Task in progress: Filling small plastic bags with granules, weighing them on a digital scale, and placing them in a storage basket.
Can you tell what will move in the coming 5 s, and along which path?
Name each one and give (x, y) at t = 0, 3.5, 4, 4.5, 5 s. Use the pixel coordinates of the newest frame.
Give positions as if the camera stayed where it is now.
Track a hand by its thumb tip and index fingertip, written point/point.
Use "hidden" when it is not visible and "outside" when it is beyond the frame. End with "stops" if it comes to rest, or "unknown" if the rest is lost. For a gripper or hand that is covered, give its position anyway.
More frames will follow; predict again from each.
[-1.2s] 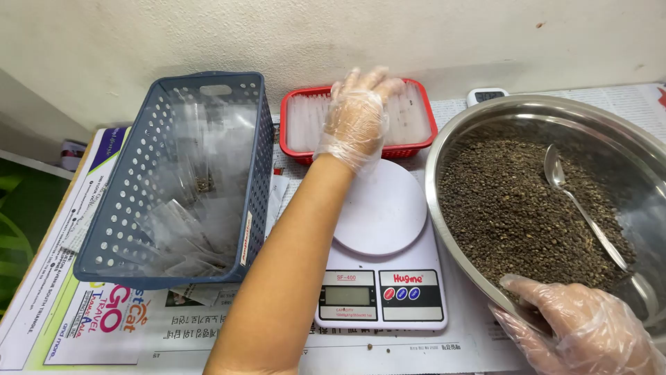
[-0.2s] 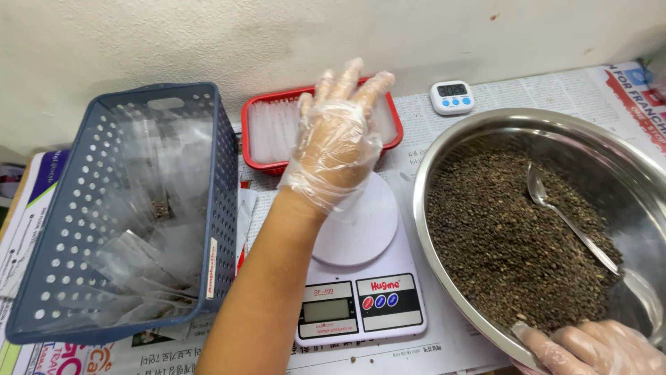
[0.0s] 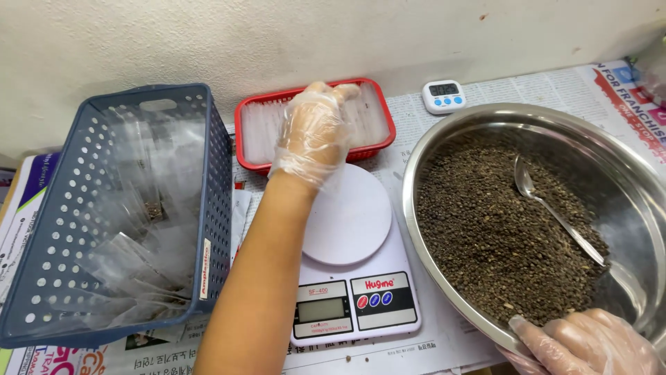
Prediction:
steel bowl of granules: (541, 231) (531, 217) (530, 225) stops
right hand: (513, 348)/(519, 314) (510, 340)/(520, 328) (442, 108)/(436, 113) (359, 119)/(374, 113) (365, 115)/(369, 114)

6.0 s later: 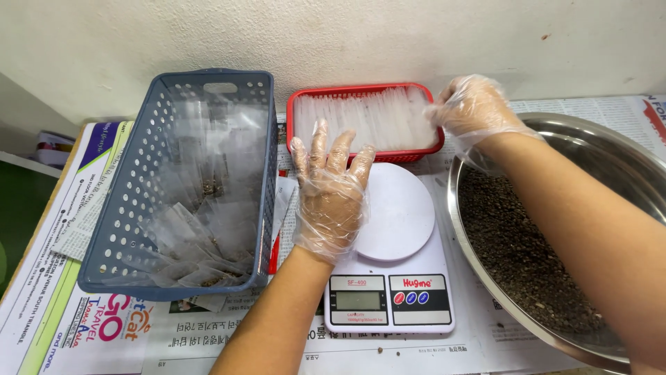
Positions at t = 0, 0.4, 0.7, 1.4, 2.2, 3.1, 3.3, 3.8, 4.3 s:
metal spoon: (597, 232) (597, 232) hidden hidden (583, 178) (627, 143) (619, 147) (628, 144) (624, 122)
small clear plastic bag: (430, 117) (446, 96) (434, 190) (471, 224) (521, 178) (540, 174) (544, 172) (578, 171) (533, 187)
left hand: (361, 167)/(370, 152) (383, 175)/(377, 144) (420, 200)/(407, 179) (454, 221)/(443, 224) (465, 166)/(467, 176) (494, 156)/(486, 174) (499, 156)/(492, 158) (521, 173)/(540, 150) (493, 214)/(498, 182)
right hand: (428, 118)/(439, 117) (469, 90)/(464, 93) (455, 176)/(456, 182) (467, 205)/(488, 223) (624, 198)/(605, 189) (664, 154)/(639, 136) (646, 144)/(619, 139) (632, 152)/(616, 164) outside/(640, 110)

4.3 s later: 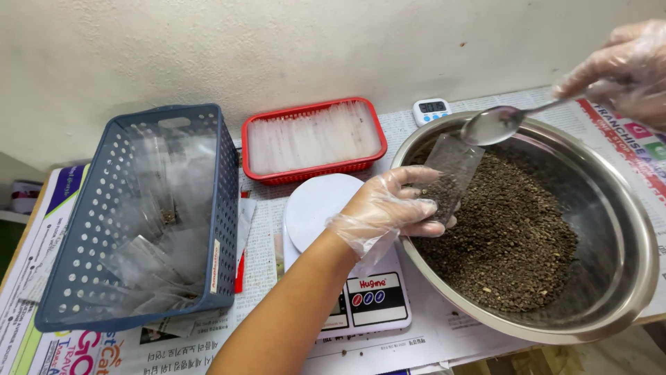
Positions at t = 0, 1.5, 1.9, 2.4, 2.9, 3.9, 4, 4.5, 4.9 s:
metal spoon: (531, 111) (465, 183) stops
small clear plastic bag: (447, 179) (331, 216) (330, 218) (330, 218) (337, 214) (298, 189) (304, 195) (304, 198) (312, 203)
left hand: (435, 208)/(439, 178) (270, 191)/(279, 176) (279, 193)/(286, 180) (288, 195)/(300, 184) (343, 246)/(327, 189) (320, 198)/(316, 179) (325, 203)/(321, 183) (329, 211)/(321, 184) (334, 214)/(323, 187)
right hand: (574, 93)/(552, 98) (355, 201)/(348, 173) (379, 182)/(379, 160) (371, 172)/(386, 174) (355, 190)/(371, 186) (397, 354)/(372, 327) (385, 353)/(367, 322) (374, 357)/(355, 318) (371, 370)/(348, 353)

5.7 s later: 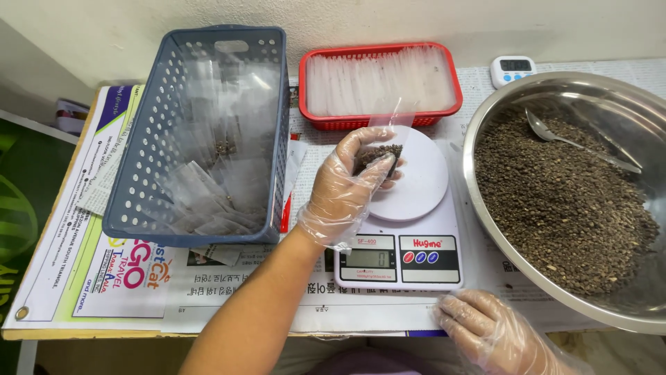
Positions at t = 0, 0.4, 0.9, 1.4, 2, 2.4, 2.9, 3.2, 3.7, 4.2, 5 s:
metal spoon: (576, 145) (576, 145) (576, 145) (576, 145) (576, 145) (576, 145) (576, 145) (576, 145) (576, 145) (592, 136) (653, 92)
small clear plastic bag: (380, 149) (379, 147) (399, 172) (390, 163) (395, 170) (395, 170) (402, 170) (405, 159) (439, 162) (475, 157) (561, 140)
left hand: (389, 161)/(390, 137) (386, 156)/(385, 136) (410, 180)/(412, 166) (368, 148)/(370, 132) (348, 148)/(361, 129) (351, 144)/(358, 127) (381, 170)/(394, 153) (396, 180)/(400, 156) (457, 180)/(447, 152) (476, 173)/(478, 138) (536, 178)/(541, 146)
right hand: (452, 333)/(433, 313) (520, 310)/(497, 285) (496, 225)/(518, 128) (423, 134)/(428, 131) (437, 138)/(435, 124) (443, 123)/(455, 130) (424, 130)/(453, 139) (424, 137)/(430, 140) (531, 101)/(526, 96) (616, 152)/(605, 154) outside

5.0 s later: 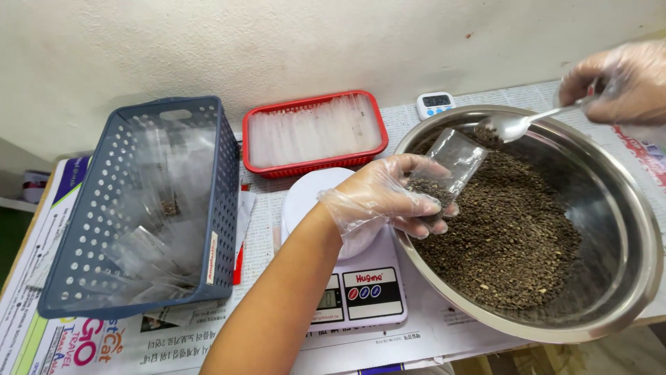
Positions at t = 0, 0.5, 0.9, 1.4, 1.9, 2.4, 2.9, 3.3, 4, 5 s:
metal spoon: (541, 116) (534, 116) (551, 104) (489, 158) stops
small clear plastic bag: (445, 175) (466, 179) (458, 185) (334, 203) (328, 202) (331, 209) (331, 209) (336, 210) (202, 129) (111, 144)
left hand: (436, 209)/(443, 177) (456, 206)/(467, 178) (448, 218)/(459, 187) (347, 216)/(357, 202) (304, 198)/(305, 180) (289, 191)/(286, 179) (290, 196)/(287, 181) (334, 229)/(336, 216) (86, 228)/(136, 230) (97, 213)/(145, 203)
right hand: (589, 112)/(560, 109) (593, 92)/(557, 99) (611, 91)/(583, 90) (467, 149)/(457, 142) (335, 183)/(324, 163) (354, 175)/(356, 150) (375, 149)/(387, 146) (342, 176)/(364, 173) (262, 86)/(245, 96) (152, 117)/(135, 113)

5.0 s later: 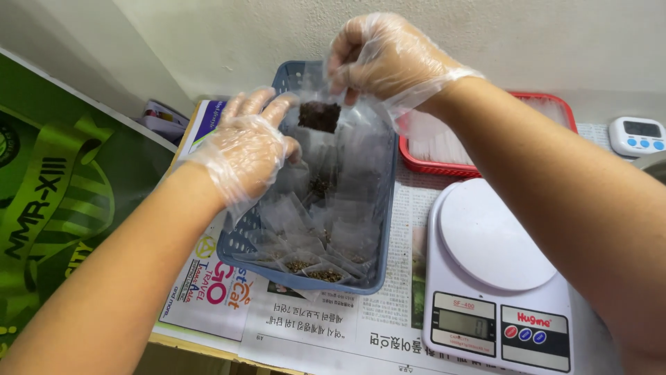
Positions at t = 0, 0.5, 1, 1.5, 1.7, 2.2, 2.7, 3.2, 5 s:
left hand: (254, 167)/(292, 167) (252, 161)/(263, 158) (281, 121)/(305, 96) (304, 154)/(287, 134) (282, 146)/(288, 143) (462, 91)/(461, 94) (543, 140)/(530, 139) (509, 167)/(514, 159) outside
right hand: (346, 83)/(335, 75) (297, 148)/(295, 147) (345, 65)/(326, 64) (625, 54)/(610, 40) outside/(662, 87) outside outside outside outside

